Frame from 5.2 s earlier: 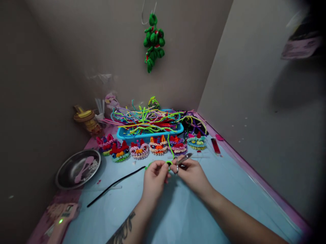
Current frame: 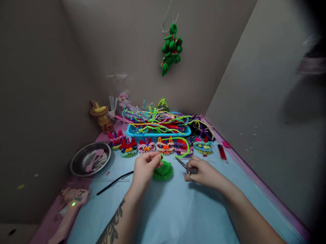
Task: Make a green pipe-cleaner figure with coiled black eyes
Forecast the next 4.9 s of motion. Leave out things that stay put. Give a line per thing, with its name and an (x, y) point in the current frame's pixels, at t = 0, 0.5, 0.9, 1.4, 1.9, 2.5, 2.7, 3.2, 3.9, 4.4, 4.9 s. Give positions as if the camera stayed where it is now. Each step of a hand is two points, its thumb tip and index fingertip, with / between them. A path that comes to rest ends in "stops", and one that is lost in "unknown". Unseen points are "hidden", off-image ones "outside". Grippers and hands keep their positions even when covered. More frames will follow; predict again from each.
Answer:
small metal scissors: (186, 167) (205, 175) (209, 177) stops
black and lime coiled eye: (161, 157) (166, 161) (172, 165) (174, 165) (176, 165) (173, 164) (173, 163) (174, 164) (172, 167) (175, 164) (174, 164)
left hand: (162, 156)/(161, 155) (169, 159)/(166, 159) (173, 163)/(172, 163) (175, 164)/(174, 164) (177, 164)/(176, 164) (174, 165)/(174, 163) (173, 162)/(171, 156) (172, 164)/(172, 169) (170, 165)/(169, 172) (172, 165)/(172, 170) (171, 162)/(173, 164)
right hand: (187, 176)/(189, 175) (216, 177)/(212, 180) (178, 169)/(171, 163) (177, 166)/(173, 165) (181, 166)/(176, 165) (175, 163)/(176, 168) (175, 161)/(178, 166) (174, 162)/(178, 166) (174, 167)/(176, 171) (175, 162)/(178, 167) (176, 162)/(178, 166)

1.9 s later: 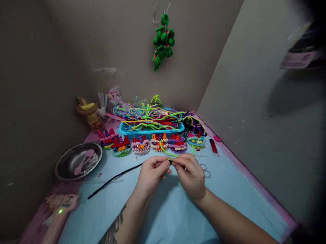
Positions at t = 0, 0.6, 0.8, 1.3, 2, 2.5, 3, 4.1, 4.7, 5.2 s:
black and lime coiled eye: (170, 161) (168, 160) (167, 160) (168, 161) (167, 163) (169, 161) (169, 160) (143, 212) (101, 223) (87, 221)
left hand: (172, 161)/(170, 160) (168, 162)/(169, 160) (167, 159)/(166, 153) (166, 161)/(167, 166) (165, 162)/(163, 169) (167, 162)/(167, 167) (165, 159)/(167, 161) (142, 219)/(142, 209) (101, 229)/(106, 214) (86, 226)/(93, 213)
right hand: (176, 162)/(171, 161) (169, 160)/(171, 164) (170, 158)/(172, 162) (169, 158)/(172, 163) (168, 164)/(171, 167) (169, 159)/(172, 163) (170, 159)/(173, 163) (144, 213)/(147, 216) (103, 225)/(107, 227) (86, 222)/(92, 224)

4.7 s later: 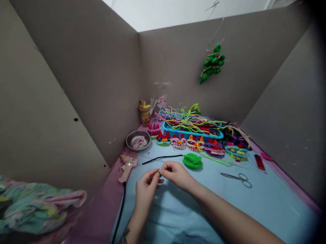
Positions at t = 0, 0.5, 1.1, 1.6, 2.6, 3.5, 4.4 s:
pink hot glue gun: (128, 165) (128, 165) (128, 165) (153, 161) (210, 153) (209, 161) (208, 163)
black and lime coiled eye: (159, 171) (150, 169) (131, 170) (120, 174) (184, 142) (186, 144) (186, 144)
left hand: (161, 173)/(160, 170) (150, 171)/(151, 168) (132, 171)/(131, 168) (121, 176)/(120, 173) (185, 141)/(184, 141) (188, 142)/(185, 144) (187, 142)/(185, 144)
right hand: (161, 172)/(163, 175) (150, 168)/(153, 171) (132, 173)/(130, 171) unknown

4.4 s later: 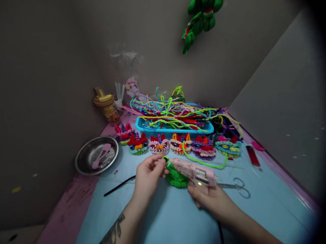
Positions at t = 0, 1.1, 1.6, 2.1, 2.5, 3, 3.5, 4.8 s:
pink hot glue gun: (198, 175) (203, 164) (138, 185) (79, 205) stops
black and lime coiled eye: (166, 160) (154, 169) hidden (156, 188) (183, 160) (181, 161) (185, 164) (184, 167)
left hand: (167, 159)/(165, 157) (154, 171)/(154, 168) unknown
right hand: (185, 187)/(183, 186) (206, 193)/(190, 173) unknown

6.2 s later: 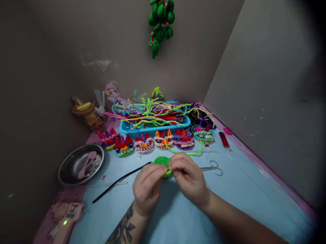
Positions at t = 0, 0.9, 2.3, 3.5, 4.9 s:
black and lime coiled eye: (169, 171) (169, 174) (164, 162) stops
left hand: (162, 175)/(169, 170) (161, 175)/(167, 169) (162, 159)/(161, 165) stops
right hand: (172, 167)/(169, 172) (174, 172)/(171, 177) (164, 160)/(167, 163) (165, 159)/(168, 164) (166, 161)/(168, 161)

